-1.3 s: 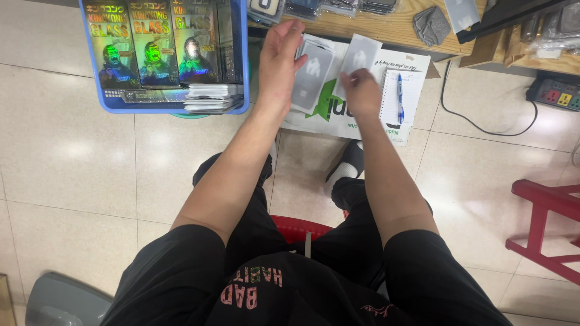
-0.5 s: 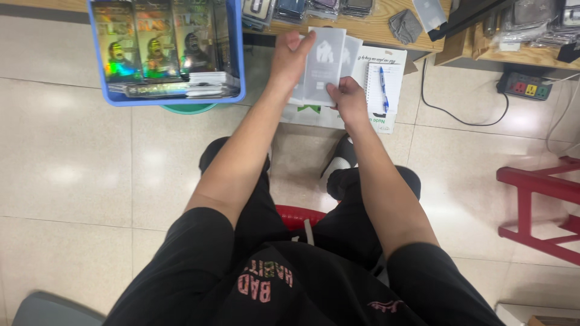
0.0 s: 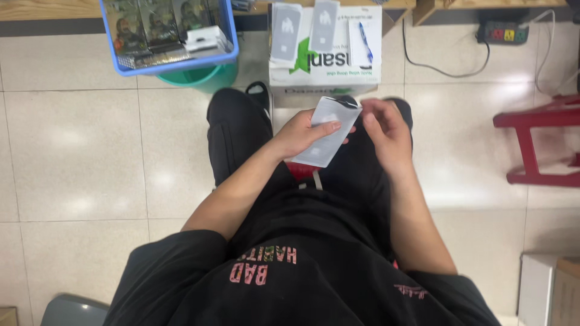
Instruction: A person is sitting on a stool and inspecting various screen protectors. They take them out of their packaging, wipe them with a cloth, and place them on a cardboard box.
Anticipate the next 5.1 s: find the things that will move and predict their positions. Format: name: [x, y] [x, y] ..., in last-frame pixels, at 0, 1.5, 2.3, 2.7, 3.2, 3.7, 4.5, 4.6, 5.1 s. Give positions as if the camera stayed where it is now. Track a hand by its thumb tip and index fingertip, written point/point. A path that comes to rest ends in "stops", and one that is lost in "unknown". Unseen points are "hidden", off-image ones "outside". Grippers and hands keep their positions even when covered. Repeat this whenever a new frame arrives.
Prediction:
black screen protector with gorilla print: [326, 130] [326, 208] [294, 171] [278, 155] [279, 149] [283, 152] [286, 161] [287, 165] [290, 158]
translucent white sleeve: [324, 133] [324, 214] [296, 172] [282, 156] [282, 150] [285, 152] [284, 157] [285, 161] [286, 153]
left hand: [348, 129]/[352, 129] [310, 180]/[359, 199] [249, 155]/[318, 162] [228, 146]/[290, 133] [231, 145]/[291, 132] [240, 142]/[296, 133] [246, 149]/[296, 145] [249, 155]/[297, 152] [255, 146]/[300, 137]
right hand: [369, 119]/[367, 107] [335, 173]/[336, 175] [301, 264]/[287, 213] [311, 238]/[304, 193] [296, 250]/[284, 197] [290, 250]/[283, 183] [282, 229]/[295, 159] [282, 248]/[282, 170] [282, 225]/[290, 156]

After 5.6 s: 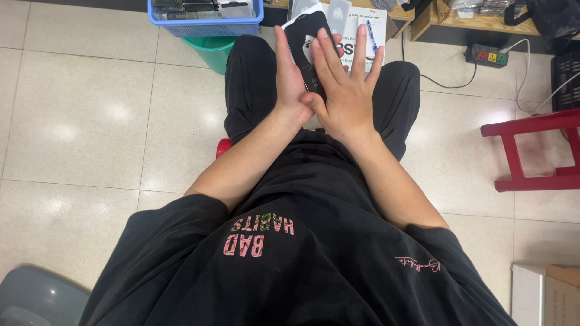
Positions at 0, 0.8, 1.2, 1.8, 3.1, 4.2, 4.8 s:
black screen protector with gorilla print: [314, 58] [326, 83] [304, 53] [342, 52] [316, 78] [300, 55] [313, 61]
translucent white sleeve: [313, 53] [320, 81] [296, 55] [321, 74] [321, 81] [297, 52] [312, 55]
left hand: [278, 32]/[327, 33] [317, 42]/[335, 45] [278, 21]/[316, 24] [302, 38]/[325, 37] [304, 49]/[339, 55] [257, 29]/[310, 22] [283, 30]/[318, 34]
right hand: [303, 105]/[315, 45] [344, 93]/[332, 39] [339, 118]/[350, 73] [358, 78]/[363, 67] [335, 101]/[336, 102] [293, 160]/[291, 95] [303, 132]/[299, 68]

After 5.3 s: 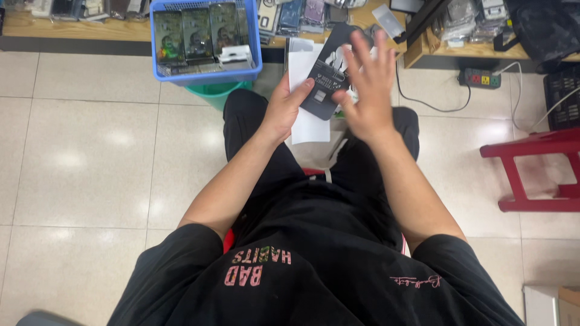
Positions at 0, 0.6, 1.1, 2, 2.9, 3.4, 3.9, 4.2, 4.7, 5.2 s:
black screen protector with gorilla print: [332, 71] [337, 242] [337, 242] [337, 242] [337, 242] [337, 242] [337, 242] [337, 242] [337, 242] [345, 236]
translucent white sleeve: [307, 98] [316, 114] [318, 188] [327, 122] [296, 132] [291, 134] [297, 152] [309, 169] [313, 170] [308, 173]
left hand: [313, 85]/[313, 69] [334, 108]/[334, 109] [331, 187]/[330, 183] [330, 112]/[328, 116] [294, 128]/[293, 126] [291, 128]/[286, 128] [300, 147]/[291, 147] [312, 165]/[306, 159] [318, 166]/[310, 161] [313, 167]/[304, 162]
right hand: [339, 100]/[345, 50] [339, 103]/[343, 80] [311, 155]/[308, 170] [343, 116]/[342, 115] [356, 149]/[355, 151] [409, 195]/[413, 195] [359, 239]/[361, 238] [362, 246]/[355, 244] [368, 227]/[356, 243] [364, 235]/[359, 233]

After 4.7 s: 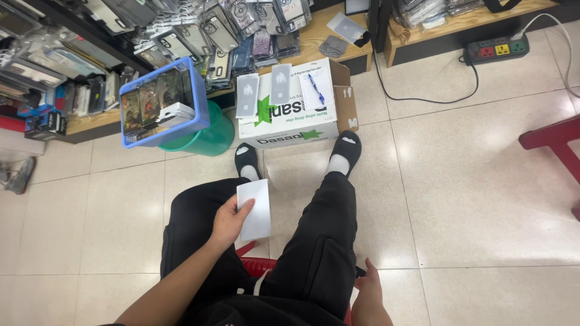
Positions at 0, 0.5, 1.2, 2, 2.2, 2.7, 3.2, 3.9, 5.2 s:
black screen protector with gorilla print: [360, 272] [361, 271] [363, 271] [374, 257] [401, 234] [320, 89] [311, 85] [335, 69] [305, 84]
translucent white sleeve: [254, 209] [251, 213] [256, 209] [259, 203] [265, 185] [251, 107] [256, 114] [270, 120] [267, 123]
left hand: [253, 205]/[254, 199] [251, 207]/[250, 201] [254, 205]/[255, 201] [257, 200]/[257, 197] [267, 180]/[262, 185] [253, 104]/[252, 109] [253, 113]/[254, 110] [269, 125]/[270, 126] [268, 125]/[271, 127]
right hand: [371, 261]/[364, 281] [368, 271]/[367, 269] [366, 263]/[380, 283] [376, 260]/[379, 268] [407, 231]/[424, 228] [327, 93]/[333, 81] [324, 78]/[326, 87] [344, 63]/[339, 79] [268, 98]/[276, 91]

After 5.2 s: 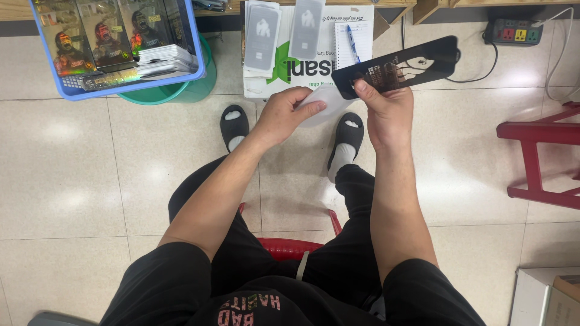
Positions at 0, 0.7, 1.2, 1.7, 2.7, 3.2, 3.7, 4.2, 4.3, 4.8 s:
black screen protector with gorilla print: [396, 68] [392, 62] [391, 62] [367, 77] [300, 98] [303, 47] [293, 32] stops
translucent white sleeve: [323, 105] [321, 112] [321, 113] [320, 117] [300, 98] [303, 47] [293, 32] stops
black screen protector with gorilla print: [262, 36] [262, 36] [262, 36] [262, 36] [262, 36] [262, 36] [262, 36] [294, 40] [300, 39] [291, 80]
translucent white sleeve: [262, 36] [262, 36] [262, 36] [262, 36] [262, 36] [262, 36] [262, 36] [294, 40] [300, 39] [292, 85]
left hand: [325, 109]/[322, 108] [321, 100]/[325, 108] [319, 100]/[319, 119] [325, 104]/[324, 121] [296, 77]/[305, 80] [331, 130]/[323, 116] [304, 146]/[297, 126] [296, 101]/[285, 83] [281, 70]/[256, 54] [308, 77]/[307, 73]
right hand: [352, 83]/[364, 74] [367, 75]/[370, 72] [370, 73]/[370, 73] [343, 96]/[351, 95] [318, 114]/[325, 97] [317, 56]/[320, 56] [264, 55]/[285, 61] [307, 60]/[311, 58] [316, 71]/[318, 69] [314, 110]/[315, 105]

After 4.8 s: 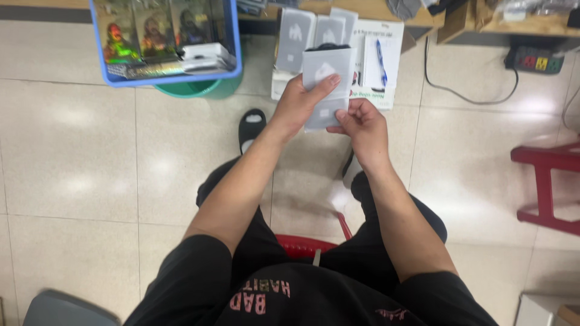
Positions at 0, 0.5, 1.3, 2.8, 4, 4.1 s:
black screen protector with gorilla print: [326, 86] [353, 121] [343, 123] [279, 71] [306, 86] [310, 88]
translucent white sleeve: [326, 91] [346, 131] [344, 136] [283, 77] [308, 87] [310, 88]
left hand: [344, 84]/[341, 80] [362, 132]/[359, 127] [336, 84]/[373, 109] [241, 58]/[277, 40] [269, 67]/[311, 63] [275, 63]/[317, 55]
right hand: [341, 116]/[341, 111] [374, 101]/[376, 99] [364, 91]/[366, 88] [308, 135]/[312, 93] [295, 159]/[295, 101] [304, 149]/[304, 92]

